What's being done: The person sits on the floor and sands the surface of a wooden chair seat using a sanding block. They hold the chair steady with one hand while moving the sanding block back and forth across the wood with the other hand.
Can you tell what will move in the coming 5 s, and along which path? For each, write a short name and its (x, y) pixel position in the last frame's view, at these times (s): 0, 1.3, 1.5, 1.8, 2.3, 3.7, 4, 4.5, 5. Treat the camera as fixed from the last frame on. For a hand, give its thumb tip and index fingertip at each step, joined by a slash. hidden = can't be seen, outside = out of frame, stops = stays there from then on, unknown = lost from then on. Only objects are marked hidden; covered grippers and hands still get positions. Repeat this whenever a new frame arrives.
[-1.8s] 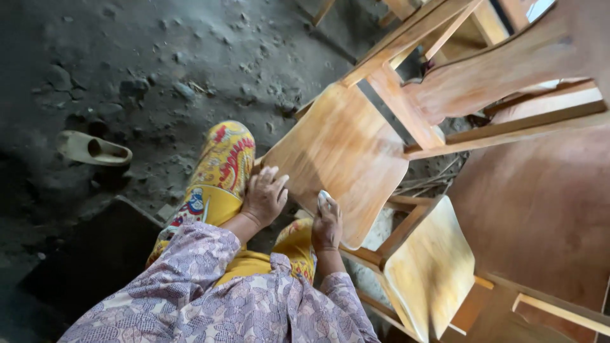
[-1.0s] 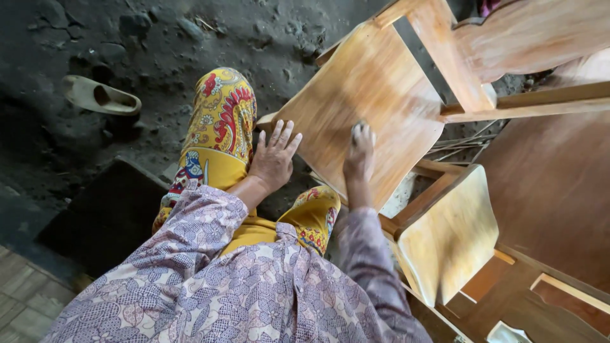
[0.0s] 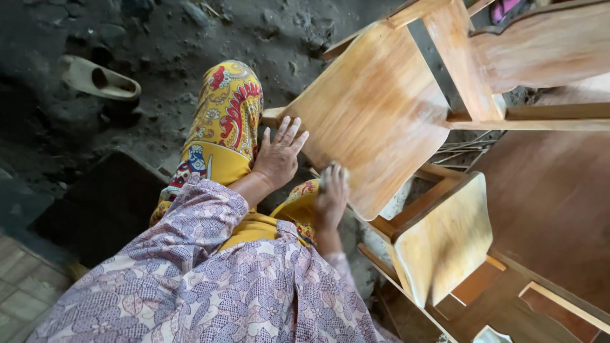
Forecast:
small sanding block: (335, 174) (372, 130) (367, 136) (341, 189) (379, 133) (362, 188) (397, 149) (356, 199) (395, 159)
right hand: (325, 182)/(328, 164) (364, 135)/(368, 123) (357, 141)/(361, 129) (329, 196)/(337, 181) (371, 138)/(376, 128) (356, 193)/(363, 180) (391, 151)/(393, 143) (349, 204)/(356, 192) (389, 159)/(398, 152)

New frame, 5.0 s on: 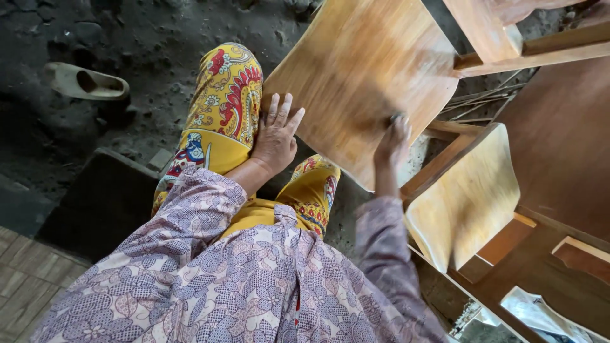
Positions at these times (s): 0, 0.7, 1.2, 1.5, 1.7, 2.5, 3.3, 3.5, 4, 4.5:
small sanding block: (398, 122) (410, 127) (362, 168) (362, 139) (377, 99) (380, 90) (372, 83) (373, 73) (342, 151) (367, 88)
left hand: (293, 141)/(303, 110) (293, 140)/(306, 110) (295, 142)/(308, 113) (297, 143)/(309, 113) (296, 148)/(308, 118) (256, 147)/(271, 130) (168, 81)/(173, 59) (171, 76)/(177, 58) (188, 76)/(195, 57) (222, 77)/(232, 64)
right hand: (393, 124)/(401, 114) (404, 130)/(412, 120) (354, 175)/(359, 163) (353, 148)/(359, 134) (369, 108)/(375, 94) (367, 95)/(377, 81) (365, 86)/(365, 75) (365, 79)/(366, 66) (334, 161)/(335, 146) (358, 94)/(360, 82)

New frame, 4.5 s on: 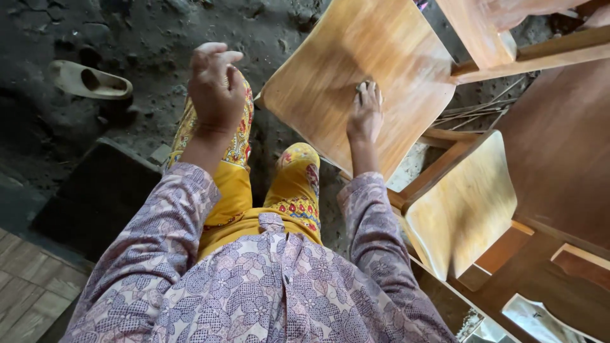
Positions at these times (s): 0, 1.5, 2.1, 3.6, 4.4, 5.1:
small sanding block: (367, 91) (367, 170) (364, 172) (334, 158) (366, 131) (433, 89)
left hand: (227, 68)/(238, 56) (296, 113)/(307, 98) (296, 116)/(308, 100) (312, 157)/(311, 133) (364, 143)/(376, 136) (429, 107)/(436, 98)
right hand: (358, 95)/(360, 84) (359, 174)/(366, 164) (355, 178)/(362, 168) (338, 158)/(340, 150) (340, 182)/(329, 181) (326, 190)/(329, 183)

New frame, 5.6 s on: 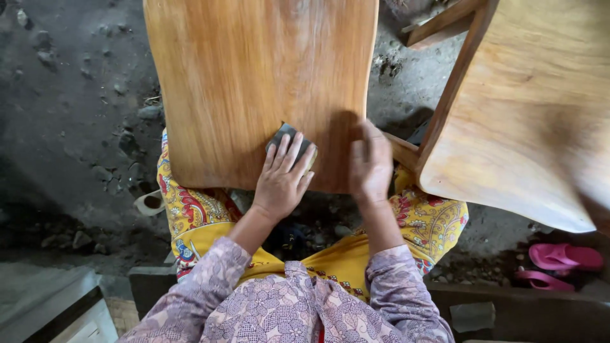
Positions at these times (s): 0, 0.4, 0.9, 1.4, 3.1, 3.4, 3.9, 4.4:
small sanding block: (291, 146) (308, 33) (294, 147) hidden (280, 152) (281, 160) (278, 118) (274, 73)
left hand: (312, 171)/(314, 145) (333, 54)/(326, 15) (317, 173)/(313, 141) (353, 39)/(330, 33) (297, 160)/(296, 130) (297, 170)/(296, 141) unknown
right hand: (358, 142)/(365, 123) (344, 144)/(355, 121) (346, 146)/(357, 120) (345, 142)/(358, 119) stops

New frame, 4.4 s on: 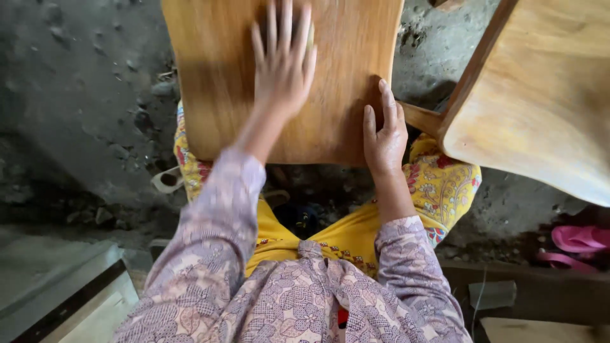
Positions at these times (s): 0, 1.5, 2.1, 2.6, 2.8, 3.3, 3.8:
small sanding block: (294, 33) (290, 19) (294, 76) (290, 110) (289, 118) (286, 146) hidden
left hand: (316, 50)/(310, 14) (309, 47)/(305, 15) (312, 85)/(309, 50) (306, 43)/(300, 18) (305, 40)/(299, 15) (305, 160)/(297, 131) unknown
right hand: (369, 106)/(383, 80) (374, 105)/(391, 79) (379, 113)/(393, 90) (376, 111)/(393, 86) (375, 109)/(393, 86) (382, 113)/(397, 92) (377, 111)/(392, 90)

